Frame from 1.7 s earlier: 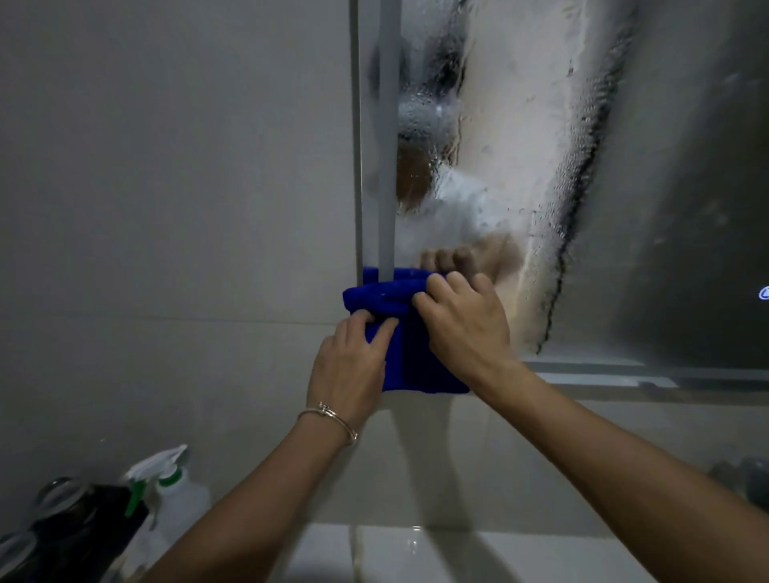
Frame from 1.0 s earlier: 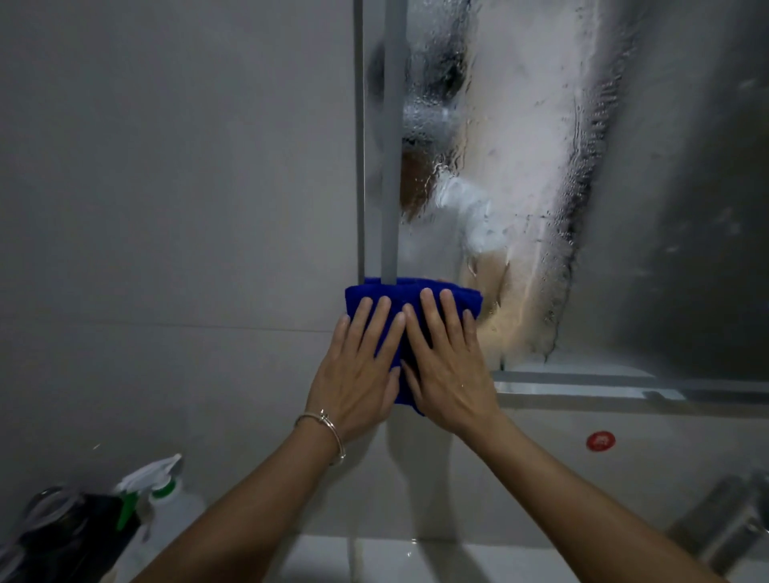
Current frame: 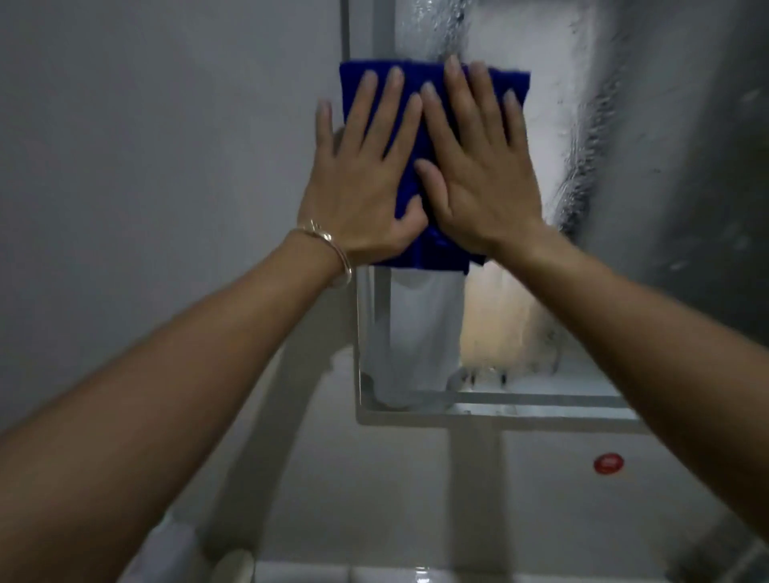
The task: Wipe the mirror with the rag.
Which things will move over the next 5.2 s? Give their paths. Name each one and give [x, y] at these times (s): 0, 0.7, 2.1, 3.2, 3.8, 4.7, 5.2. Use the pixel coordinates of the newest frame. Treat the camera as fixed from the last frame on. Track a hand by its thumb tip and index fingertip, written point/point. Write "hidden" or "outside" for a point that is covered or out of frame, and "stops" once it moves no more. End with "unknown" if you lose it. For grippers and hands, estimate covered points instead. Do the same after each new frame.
blue folded rag: [427, 165] [421, 212] [452, 111] [518, 387] [594, 271] [669, 114] [541, 107]
left hand: [415, 195]/[408, 97] [407, 204]/[398, 135] [441, 94]/[422, 5] [503, 388]/[506, 344] [581, 257]/[584, 193] [666, 88]/outside [530, 81]/outside
right hand: [422, 156]/[434, 88] [419, 200]/[426, 142] [459, 86]/[461, 16] [514, 385]/[525, 348] [593, 254]/[605, 205] [688, 81]/[703, 7] [546, 76]/outside

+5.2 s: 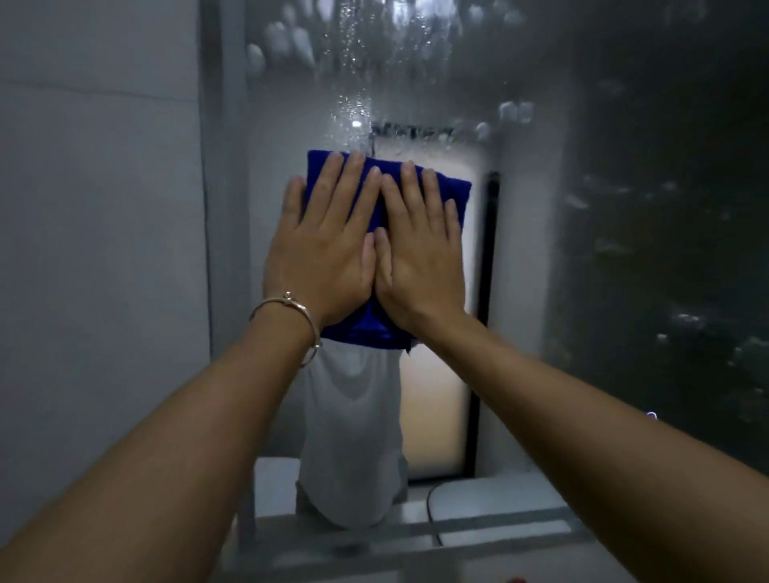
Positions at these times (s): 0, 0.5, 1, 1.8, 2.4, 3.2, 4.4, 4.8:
blue folded rag: [382, 249] [282, 286] [376, 292] [609, 272] [576, 343] [529, 478] [485, 515] [599, 506]
left hand: [369, 229]/[363, 164] [262, 272]/[237, 209] [374, 277]/[349, 214] [609, 258]/[597, 203] [566, 336]/[560, 284] [519, 476]/[508, 428] [469, 531]/[480, 483] [581, 537]/[579, 476]
right hand: [381, 227]/[390, 169] [273, 269]/[274, 213] [380, 275]/[375, 223] [619, 255]/[617, 208] [572, 333]/[581, 287] [520, 474]/[529, 435] [487, 541]/[494, 495] [606, 525]/[608, 482]

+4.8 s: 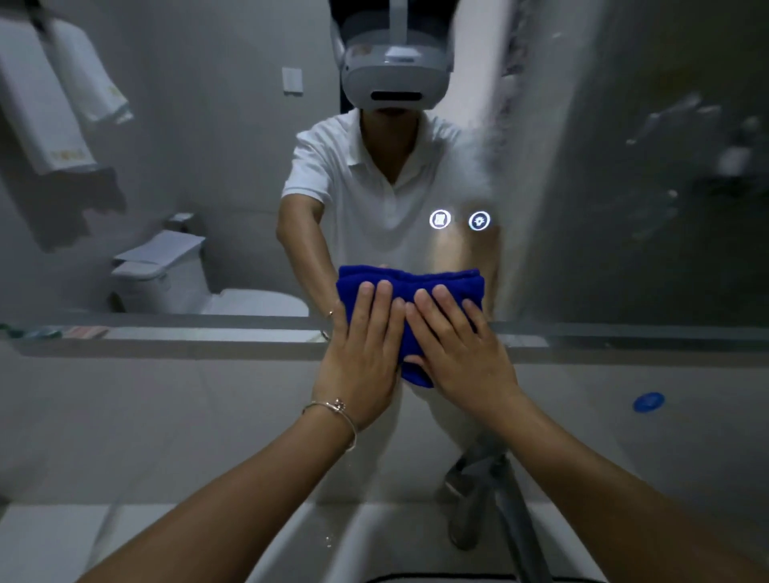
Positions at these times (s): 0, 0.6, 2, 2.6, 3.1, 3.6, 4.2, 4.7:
blue folded rag: [410, 323] [336, 266] [636, 269] [524, 61] [361, 298] outside [428, 98] [346, 265]
left hand: [398, 354]/[389, 290] [318, 283]/[313, 198] [605, 295]/[610, 212] [499, 61]/outside [347, 325]/[326, 253] outside [411, 111]/outside [325, 279]/[309, 203]
right hand: [411, 342]/[415, 296] [319, 267]/[334, 196] [625, 269]/[653, 205] [493, 35]/outside [339, 317]/[349, 240] outside [427, 84]/outside [337, 276]/[330, 196]

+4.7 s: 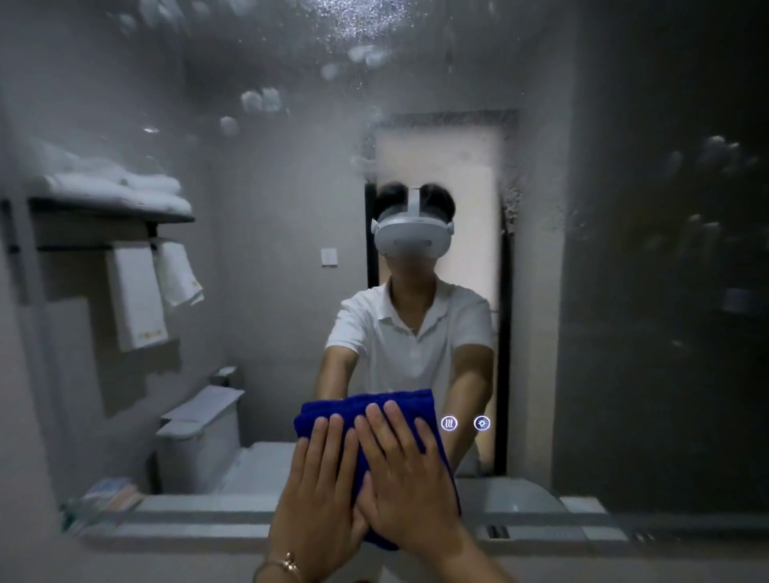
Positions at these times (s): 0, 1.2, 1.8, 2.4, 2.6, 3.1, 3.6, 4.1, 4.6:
blue folded rag: [375, 466] [479, 287] [499, 282] [715, 245] [718, 266] [682, 381] [652, 454] [586, 504] [418, 519]
left hand: [358, 478]/[346, 418] [479, 286]/[461, 225] [510, 275]/[484, 213] [728, 236]/[713, 170] [726, 262]/[709, 199] [672, 381]/[662, 324] [637, 460]/[633, 404] [565, 523]/[567, 465] [411, 550]/[403, 488]
right hand: [367, 473]/[362, 408] [485, 274]/[481, 213] [515, 265]/[500, 208] [734, 222]/[730, 165] [726, 248]/[732, 189] [675, 369]/[683, 312] [639, 446]/[648, 395] [570, 502]/[581, 450] [413, 539]/[418, 482]

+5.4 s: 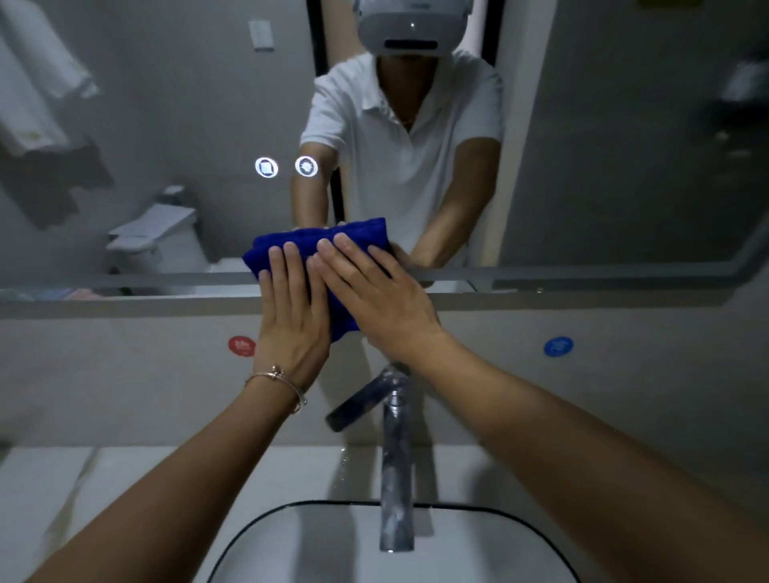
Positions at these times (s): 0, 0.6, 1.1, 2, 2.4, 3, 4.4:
blue folded rag: [324, 279] [635, 271] outside [739, 61] [650, 209] [618, 23] outside
left hand: [320, 305]/[305, 250] [615, 304]/[627, 242] outside [717, 66]/outside [645, 222]/[647, 147] [588, 18]/outside outside
right hand: [358, 292]/[318, 253] [653, 287]/[654, 239] outside [738, 53]/outside [638, 217]/[677, 139] outside outside

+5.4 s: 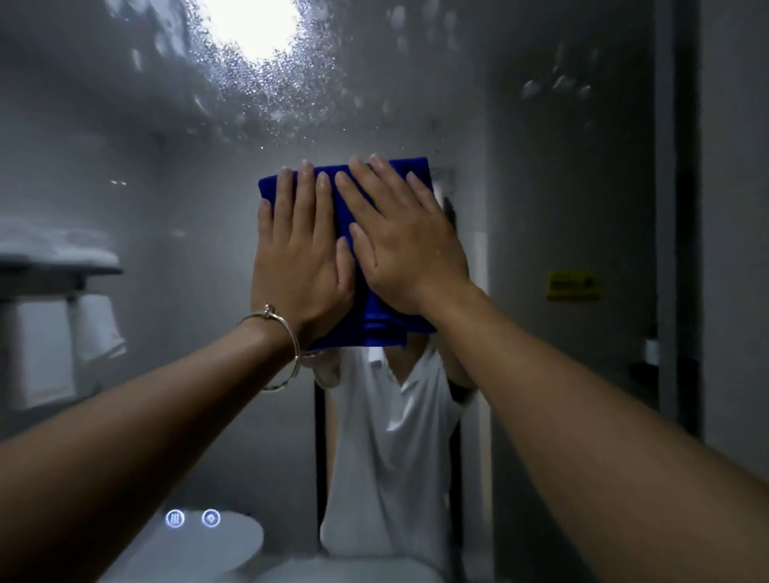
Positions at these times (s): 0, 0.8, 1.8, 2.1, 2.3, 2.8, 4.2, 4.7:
blue folded rag: [352, 254] [621, 245] [365, 250] [221, 256] [220, 257] [224, 260] outside outside
left hand: [343, 235]/[315, 172] [627, 223]/[601, 159] [335, 229]/[337, 162] [179, 241]/[183, 171] [179, 242]/[181, 172] [184, 240]/[186, 175] outside outside
right hand: [354, 221]/[344, 166] [633, 214]/[629, 158] [356, 218]/[368, 156] [207, 230]/[221, 170] [208, 231]/[220, 170] [207, 231]/[223, 171] outside outside

